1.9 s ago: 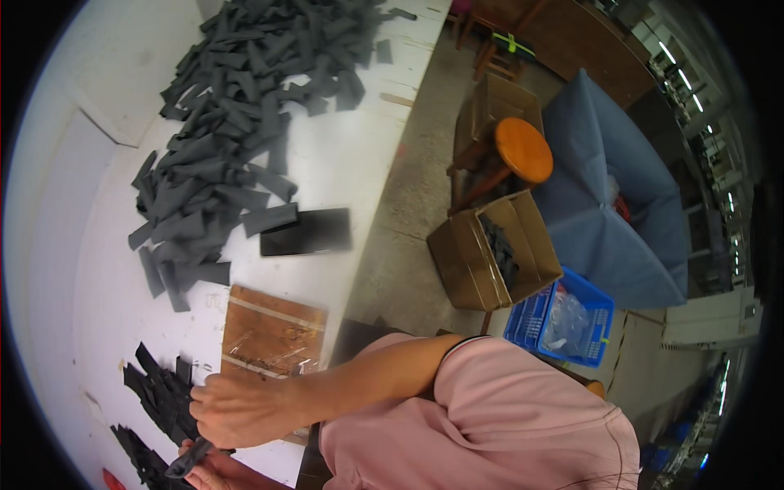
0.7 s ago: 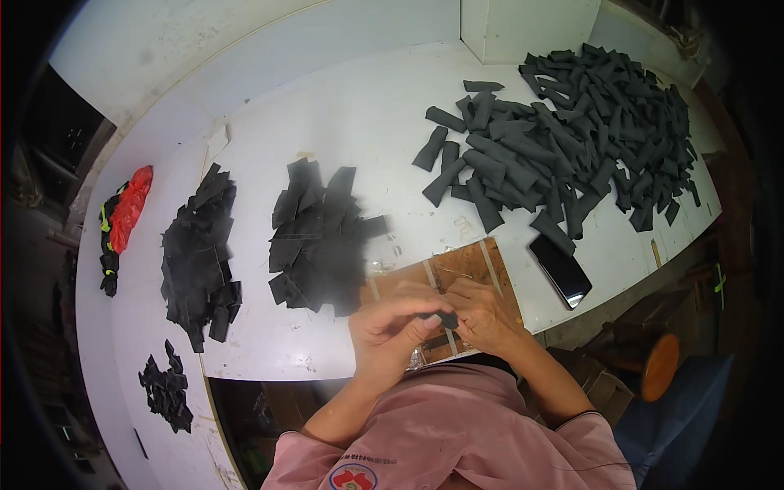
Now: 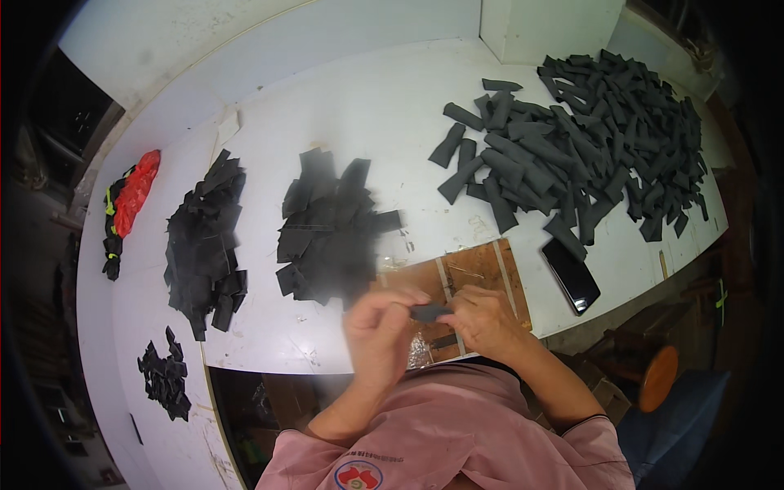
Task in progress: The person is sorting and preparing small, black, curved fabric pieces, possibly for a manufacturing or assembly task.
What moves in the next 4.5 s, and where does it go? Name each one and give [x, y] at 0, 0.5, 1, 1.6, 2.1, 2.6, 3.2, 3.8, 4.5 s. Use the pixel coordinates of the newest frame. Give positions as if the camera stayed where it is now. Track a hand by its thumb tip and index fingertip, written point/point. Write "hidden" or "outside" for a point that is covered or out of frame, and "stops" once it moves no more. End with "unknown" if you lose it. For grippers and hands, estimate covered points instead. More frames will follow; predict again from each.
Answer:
dark fabric sleeve piece: [429, 312] [527, 201] hidden hidden hidden hidden hidden hidden hidden
dark fabric sleeve piece: hidden hidden [343, 212] [367, 296] [382, 293] [378, 302] [375, 290] [385, 291] [384, 318]
thin brown wooden stick: hidden [442, 337] [440, 312] [445, 310] [449, 312] [443, 312] [428, 311] [438, 312] [455, 310]
left hand: [401, 309]/[408, 304] [360, 219]/[339, 204] [347, 224]/[341, 219] [358, 318]/[366, 310] [334, 305]/[345, 302] [319, 297]/[314, 291] [355, 318]/[359, 318] [368, 305]/[352, 304] [369, 315]/[357, 313]
right hand: [444, 319]/[461, 315] [515, 223]/[498, 262] [456, 310]/[446, 315] [381, 298]/[377, 311] [384, 297]/[382, 296] [379, 302]/[374, 301] [385, 289]/[374, 299] [391, 321]/[393, 324] [383, 302]/[376, 288]

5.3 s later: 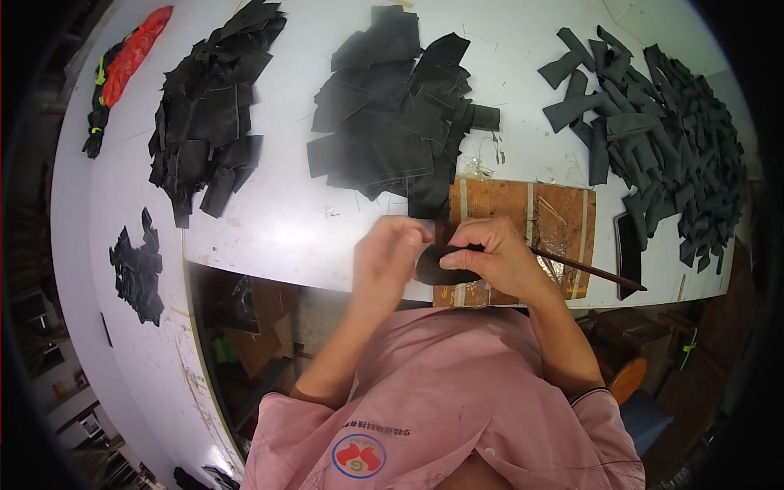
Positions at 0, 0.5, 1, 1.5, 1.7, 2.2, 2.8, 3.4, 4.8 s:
dark fabric sleeve piece: [446, 265] [456, 293] [455, 305] [441, 298] [451, 248] [446, 275] [482, 325] [585, 334] [580, 277]
thin brown wooden stick: [583, 268] [580, 264] [580, 265] [577, 260] [569, 263] [562, 256] [558, 260] [604, 285] hidden
left hand: [414, 231]/[424, 232] [441, 271]/[442, 262] [423, 292]/[427, 285] [435, 299]/[433, 295] [428, 278]/[426, 277] [444, 293]/[441, 264] [473, 325]/[496, 284] [591, 311]/[591, 299] [599, 295]/[609, 277]
right hand: [446, 268]/[453, 259] [455, 280]/[461, 279] [454, 291]/[455, 286] [443, 303]/[443, 289] [440, 296]/[452, 270] [455, 273]/[453, 265] [503, 284]/[493, 298] [602, 303]/[609, 300] [552, 274]/[562, 266]

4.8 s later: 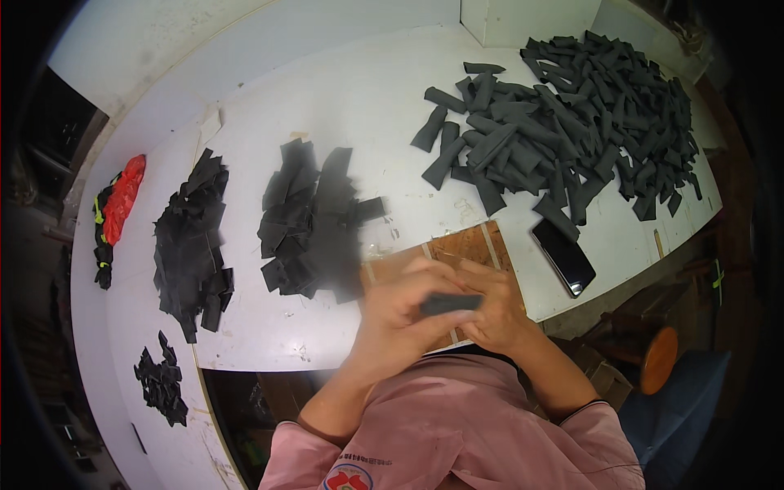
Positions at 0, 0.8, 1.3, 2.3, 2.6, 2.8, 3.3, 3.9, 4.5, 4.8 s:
dark fabric sleeve piece: [450, 303] [457, 270] hidden hidden hidden hidden hidden hidden hidden hidden
dark fabric sleeve piece: hidden hidden [276, 222] [375, 352] [376, 361] [371, 370] [379, 368] [351, 312] [341, 318] [355, 320]
thin brown wooden stick: hidden [441, 322] [452, 303] [452, 290] [453, 290] [457, 290] [453, 290] [441, 293] stops
left hand: [455, 311]/[458, 293] [359, 265]/[362, 256] [293, 220]/[290, 213] [347, 321]/[355, 317] [349, 345]/[353, 344] [346, 355]/[349, 353] [345, 346]/[350, 348] [348, 344]/[347, 343] [339, 333]/[333, 316] [349, 323]/[343, 309]
right hand: [437, 309]/[445, 299] [445, 283]/[454, 295] [445, 314]/[442, 329] [369, 344]/[390, 338] [373, 359]/[394, 349] [374, 368]/[393, 356] [373, 360]/[376, 355] [364, 339]/[359, 316] [364, 322]/[361, 321] [364, 321]/[367, 328]

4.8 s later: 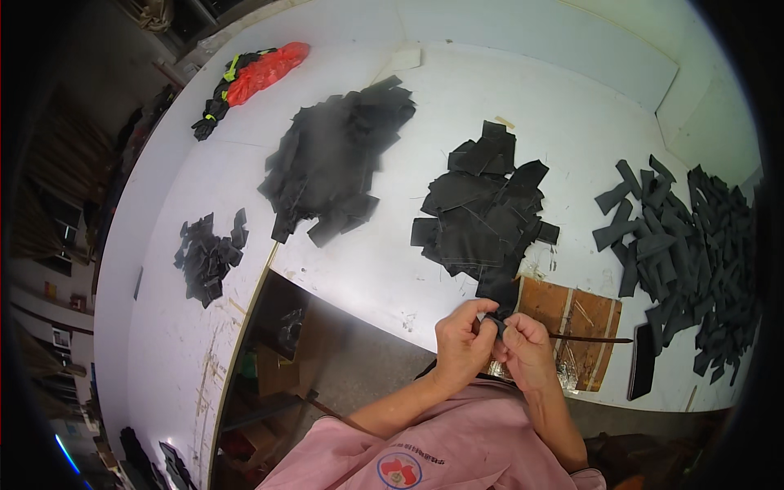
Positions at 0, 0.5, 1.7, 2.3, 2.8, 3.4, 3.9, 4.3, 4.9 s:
dark fabric sleeve piece: [496, 321] [508, 382] [577, 314] [567, 340] [577, 331] [588, 340] [571, 330] [513, 319] [479, 317]
thin brown wooden stick: [587, 338] [586, 335] [580, 357] [562, 370] hidden hidden hidden hidden hidden
left hand: [485, 321]/[489, 305] [498, 401]/[535, 362] [566, 306]/[589, 290] [569, 334]/[573, 311] [578, 330]/[580, 321] [604, 352]/[613, 334] [573, 308]/[577, 299] [511, 307]/[511, 301] [497, 304]/[492, 303]
right hand: [507, 328]/[503, 334] [522, 367]/[522, 368] [595, 312]/[588, 326] [572, 325]/[569, 335] [571, 349]/[588, 345] [571, 344]/[574, 338] [564, 360]/[576, 350] [621, 367]/[652, 358] [616, 363]/[652, 351]

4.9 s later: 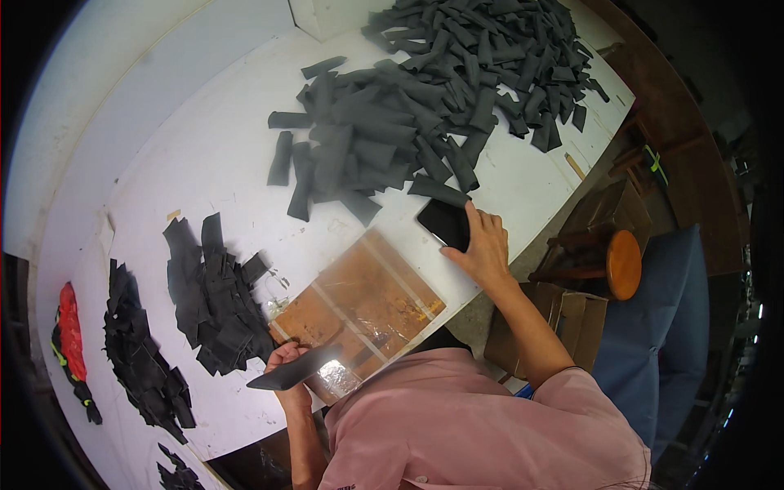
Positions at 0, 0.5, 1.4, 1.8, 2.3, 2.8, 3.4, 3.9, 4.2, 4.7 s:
dark fabric sleeve piece: [294, 369] [291, 386] [311, 160] hidden hidden hidden hidden hidden hidden hidden
dark fabric sleeve piece: hidden hidden hidden hidden [200, 290] [259, 364] [320, 380] [328, 375] [326, 378] [323, 390]
dark fabric sleeve piece: [179, 234] [179, 234] [182, 242] [194, 219] hidden hidden hidden hidden hidden hidden
thin brown wooden stick: hidden hidden [316, 354] [316, 354] [316, 354] [316, 354] [312, 347] [315, 339] [309, 338] [312, 355]
heap of dark grey fabric sleeves: [435, 98] [429, 95] [436, 75] stops
left hand: [290, 349]/[293, 346] [289, 353]/[289, 350] [182, 273]/[166, 275] [189, 233]/[181, 240] [202, 284]/[192, 287] [209, 343]/[229, 330] [306, 373]/[303, 367] [346, 414]/[330, 402] [334, 407]/[328, 401] [340, 404]/[334, 404]
right hand: [446, 253]/[469, 205] [353, 203]/[349, 166] [288, 148]/[296, 169] [406, 197]/[410, 166] [387, 276]/[382, 240] [304, 386]/[299, 370] [328, 399]/[328, 400] [326, 375]/[330, 386] [321, 375]/[327, 387] [345, 405]/[341, 390]

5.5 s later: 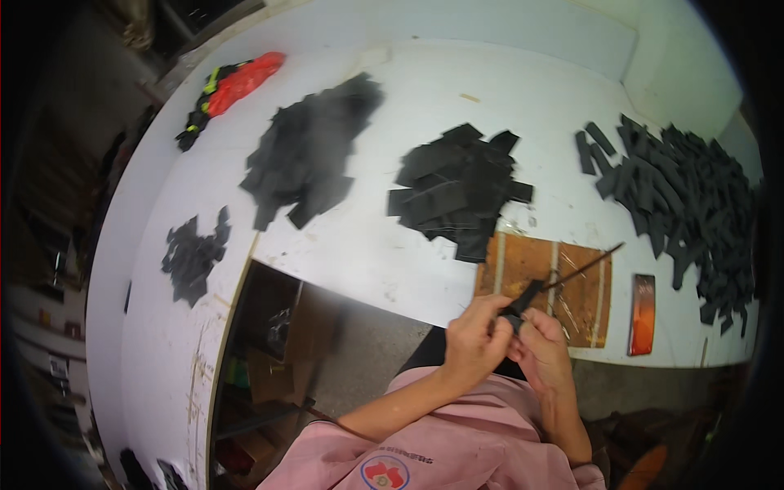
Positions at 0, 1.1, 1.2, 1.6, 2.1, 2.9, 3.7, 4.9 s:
dark fabric sleeve piece: [519, 306] [585, 252] [578, 260] [568, 254] [567, 271] [590, 275] [579, 273] hidden
thin brown wooden stick: [581, 268] [587, 296] [582, 298] [578, 308] [568, 315] hidden hidden [555, 306]
left hand: [501, 316]/[504, 303] [567, 234]/[591, 219] [557, 241]/[580, 228] [545, 239]/[565, 225] [564, 272]/[564, 249] [603, 283]/[603, 270] [593, 277]/[596, 259] [491, 143]/[484, 139]
right hand: [524, 320]/[521, 326] [605, 236]/[597, 257] [599, 239]/[591, 259] [586, 242]/[578, 264] [570, 261]/[564, 276] [574, 281]/[579, 284] [564, 289]/[569, 285] [602, 265]/[587, 277]

